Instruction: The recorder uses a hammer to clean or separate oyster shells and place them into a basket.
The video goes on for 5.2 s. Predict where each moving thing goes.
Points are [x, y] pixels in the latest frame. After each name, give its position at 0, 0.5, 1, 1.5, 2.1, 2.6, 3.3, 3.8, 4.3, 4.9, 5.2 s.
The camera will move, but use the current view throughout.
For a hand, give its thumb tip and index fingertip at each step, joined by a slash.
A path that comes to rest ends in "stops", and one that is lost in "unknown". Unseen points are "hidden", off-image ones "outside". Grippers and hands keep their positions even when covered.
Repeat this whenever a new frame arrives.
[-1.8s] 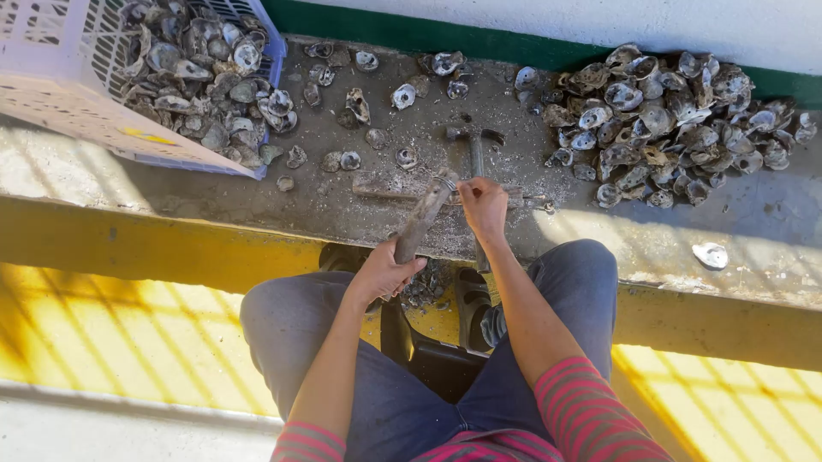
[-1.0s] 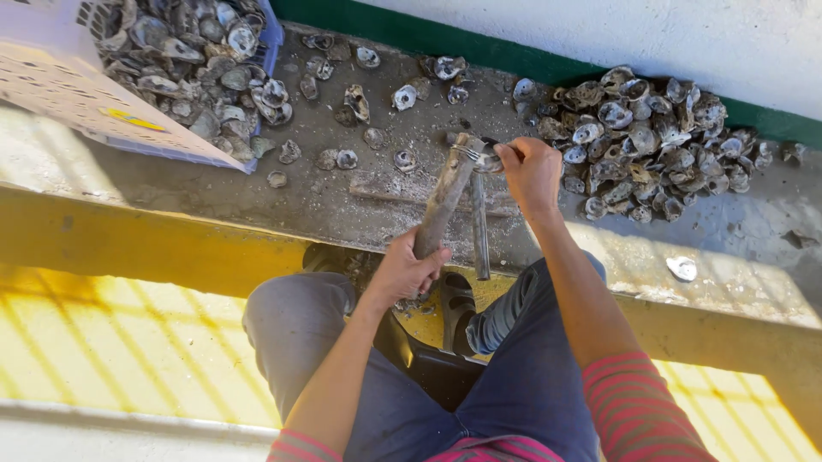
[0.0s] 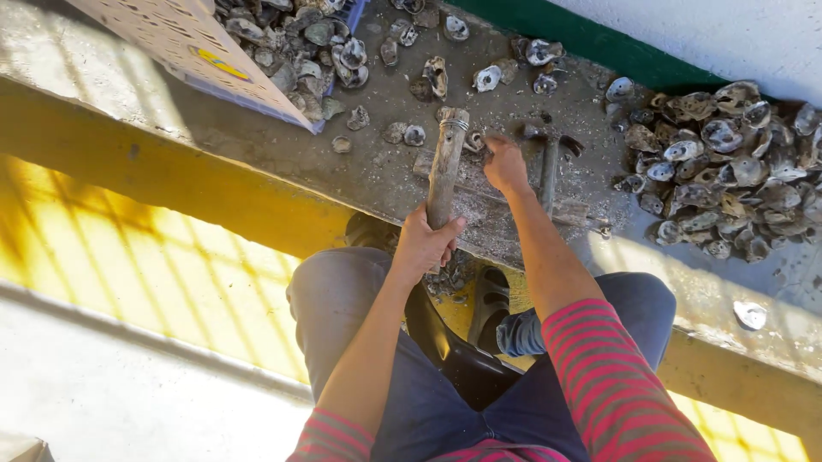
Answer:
wooden stick with wire-bound spike: [443, 176] [455, 202] [455, 200] [458, 204] [462, 208] [456, 201] [503, 224] [433, 163] [441, 159] [438, 158] [447, 178]
claw hammer: [547, 186] [547, 186] [543, 194] [562, 180] [509, 224] [542, 218] [552, 201] stops
round grey oyster shell: [475, 141] [478, 178] hidden hidden hidden hidden [541, 196] [736, 150] hidden hidden hidden
black and white oyster shell: [542, 53] [542, 53] [542, 53] [542, 53] [542, 53] [542, 53] [542, 53] [542, 53] [527, 52] [487, 132] [484, 140]
left hand: [463, 220]/[449, 221] [469, 233]/[455, 231] [470, 231]/[456, 232] [473, 235]/[453, 234] [474, 238]/[456, 238] [472, 231]/[458, 234] [493, 267]/[483, 257] [461, 210]/[449, 214] [462, 206]/[447, 207] [461, 207]/[447, 203] [464, 220]/[452, 219]
right hand: [491, 156]/[483, 138] [487, 177]/[478, 168] [547, 192]/[547, 181] [562, 230]/[571, 195] [516, 300]/[536, 262] [536, 236]/[549, 217] [543, 195]/[544, 193] [726, 169]/[735, 167] [502, 68]/[540, 34] [482, 149]/[476, 122] [462, 191]/[490, 125]

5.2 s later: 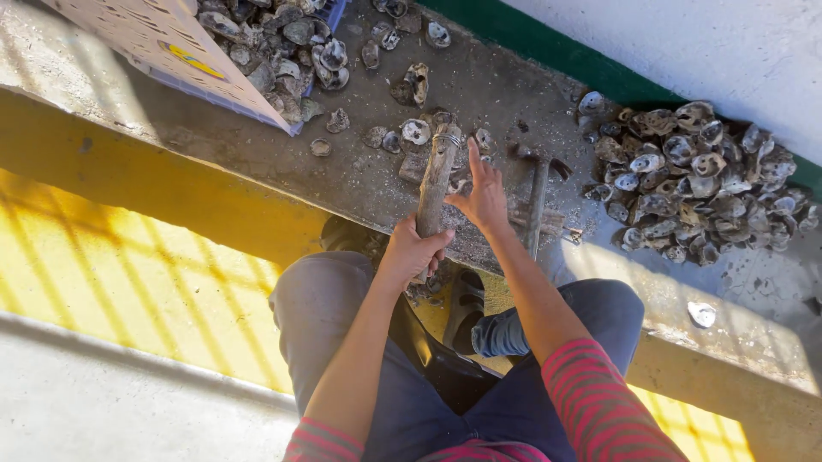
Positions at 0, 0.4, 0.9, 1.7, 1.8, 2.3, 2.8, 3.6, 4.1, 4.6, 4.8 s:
wooden stick with wire-bound spike: [434, 190] [438, 205] [432, 201] [436, 202] [436, 203] [436, 203] [446, 205] [446, 202] [443, 213] [429, 221] [445, 225]
claw hammer: [536, 208] [536, 208] [536, 208] [536, 208] [536, 208] [536, 208] [537, 217] [513, 237] [488, 242] [527, 230] [529, 221]
black and white oyster shell: [468, 148] [466, 159] [463, 174] [468, 179] [468, 179] [468, 179] [468, 179] [468, 179] [468, 179] [468, 179] [497, 191]
left hand: [452, 232]/[439, 230] [449, 243]/[437, 239] [446, 239]/[432, 235] [450, 238]/[437, 235] [450, 238]/[438, 233] [450, 238]/[435, 234] [455, 244]/[439, 237] [458, 241]/[439, 245] [458, 244]/[438, 250] [444, 240]/[432, 243] [453, 261]/[441, 257]
right hand: [447, 200]/[475, 136] [502, 203]/[520, 182] [454, 184]/[466, 160] [467, 156]/[464, 146] [466, 155]/[466, 147] [467, 155]/[464, 149] [522, 221]/[524, 232] [505, 292]/[527, 253] [495, 273]/[508, 239] [521, 230]/[534, 212] [521, 215]/[534, 211]

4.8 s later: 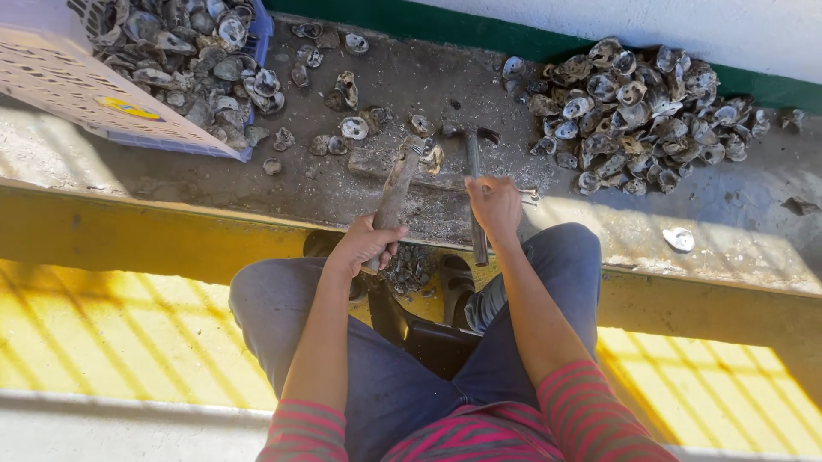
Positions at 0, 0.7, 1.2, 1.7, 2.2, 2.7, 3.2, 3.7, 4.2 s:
wooden stick with wire-bound spike: [392, 200] [404, 194] [364, 157] [359, 156] [355, 151] [361, 156] [370, 178] [382, 181] [381, 183]
claw hammer: [475, 186] [475, 186] [475, 186] [475, 186] [475, 186] [475, 186] [475, 186] [475, 176] [463, 117]
black and white oyster shell: [430, 158] [437, 155] [454, 151] [612, 74] hidden hidden hidden hidden hidden
small dark oyster shell: [429, 144] [429, 144] [429, 144] [429, 144] [429, 144] [440, 141] [404, 156] hidden hidden
left hand: [406, 230]/[396, 231] [413, 236]/[401, 223] [393, 204]/[381, 206] [385, 199]/[373, 198] [381, 194]/[369, 194] [386, 200]/[373, 198] [393, 207]/[383, 208] [400, 212]/[389, 213] [401, 210]/[387, 212]
right hand: [467, 181]/[480, 176] [442, 152]/[446, 157] [475, 155]/[474, 159] [434, 127]/[434, 123] [454, 128]/[455, 118] [436, 148]/[437, 143] [410, 171]/[407, 159] [467, 179]/[470, 191] [467, 144]/[470, 125]

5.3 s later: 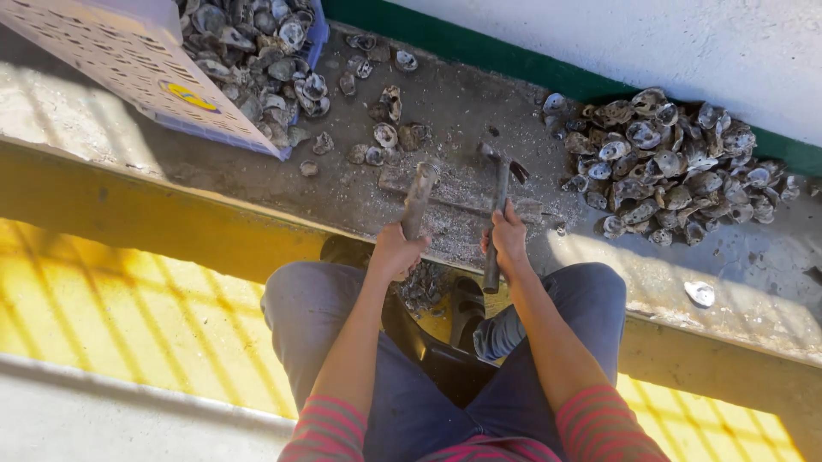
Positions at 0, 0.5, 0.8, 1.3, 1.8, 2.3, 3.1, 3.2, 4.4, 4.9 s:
wooden stick with wire-bound spike: [415, 209] [436, 219] [446, 212] [419, 177] [405, 53] [403, 104] [361, 78] [400, 105] [339, 195] [360, 198]
long ragged oyster shell: [390, 104] [390, 104] [390, 104] [390, 104] [390, 104] [390, 104] [390, 104] [390, 104] [390, 104] [404, 173]
oval white oyster shell: [406, 60] [406, 60] [406, 60] [406, 60] [406, 60] [406, 60] [412, 97] [409, 106] stops
left hand: [428, 238]/[413, 239] [442, 258]/[432, 254] [449, 263]/[438, 254] [431, 230]/[407, 217] [428, 247]/[414, 235] [427, 253]/[422, 240] [429, 250]/[422, 241] [427, 249]/[424, 243] [359, 205]/[346, 205] [371, 228]/[348, 193]
right hand: [496, 210]/[506, 195] [495, 183]/[489, 200] [496, 182]/[492, 199] [454, 203]/[451, 196] [413, 62]/[415, 43] [415, 94]/[411, 85] [375, 85]/[372, 71] [414, 105]/[410, 91] [412, 131]/[428, 132] [424, 169]/[428, 168]

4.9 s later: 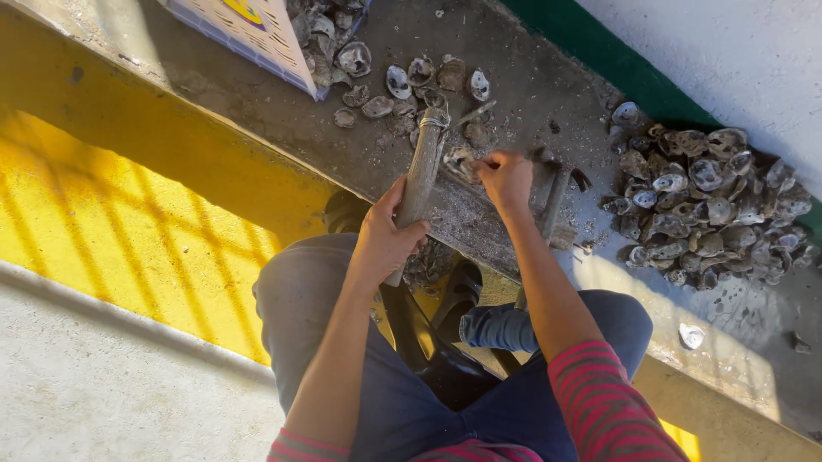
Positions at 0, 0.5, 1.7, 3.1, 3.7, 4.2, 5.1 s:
wooden stick with wire-bound spike: [417, 186] [425, 193] [457, 198] [429, 197] [456, 268] [472, 272] [460, 220]
claw hammer: [550, 218] [550, 218] [551, 215] [523, 235] [534, 213] stops
long ragged oyster shell: [461, 163] [468, 183] hidden [478, 167] [541, 222] [560, 231] hidden
left hand: [425, 224]/[403, 175] [418, 230]/[404, 196] [439, 230]/[436, 191] [434, 208]/[432, 208] [454, 266]/[456, 273] [469, 278]/[477, 269] [459, 250]/[437, 218]
right hand: [478, 161]/[482, 160] [539, 232]/[551, 252] [542, 269]/[563, 245] [526, 242]/[532, 219] [513, 241]/[541, 205] [537, 254]/[567, 221] [513, 218]/[522, 176]

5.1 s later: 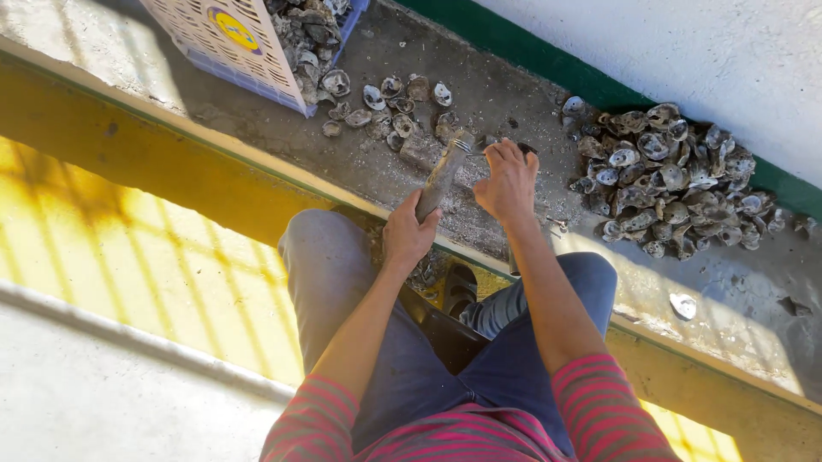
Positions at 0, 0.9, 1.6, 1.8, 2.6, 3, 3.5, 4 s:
wooden stick with wire-bound spike: [437, 186] [368, 145] [429, 163] [425, 171] [431, 165] [433, 161] [420, 160] [453, 169]
claw hammer: [514, 205] [514, 205] [514, 205] [514, 205] [520, 151] [477, 174] [494, 191] [503, 185]
round cream oyster shell: hidden [403, 116] [453, 160] [452, 154] [452, 154] [451, 153] [449, 151] [485, 164]
left hand: [439, 211]/[418, 188] [380, 177]/[351, 158] [423, 201]/[407, 165] [425, 200]/[408, 163] [422, 200]/[412, 159] [422, 198]/[412, 159] [422, 190]/[402, 166] [437, 199]/[434, 161]
right hand: [485, 186]/[487, 149] [415, 135]/[411, 124] [457, 177]/[457, 159] [454, 176]/[451, 159] [522, 179]/[533, 152] [480, 215]/[495, 187] [494, 207]/[503, 190] [509, 196]/[511, 205]

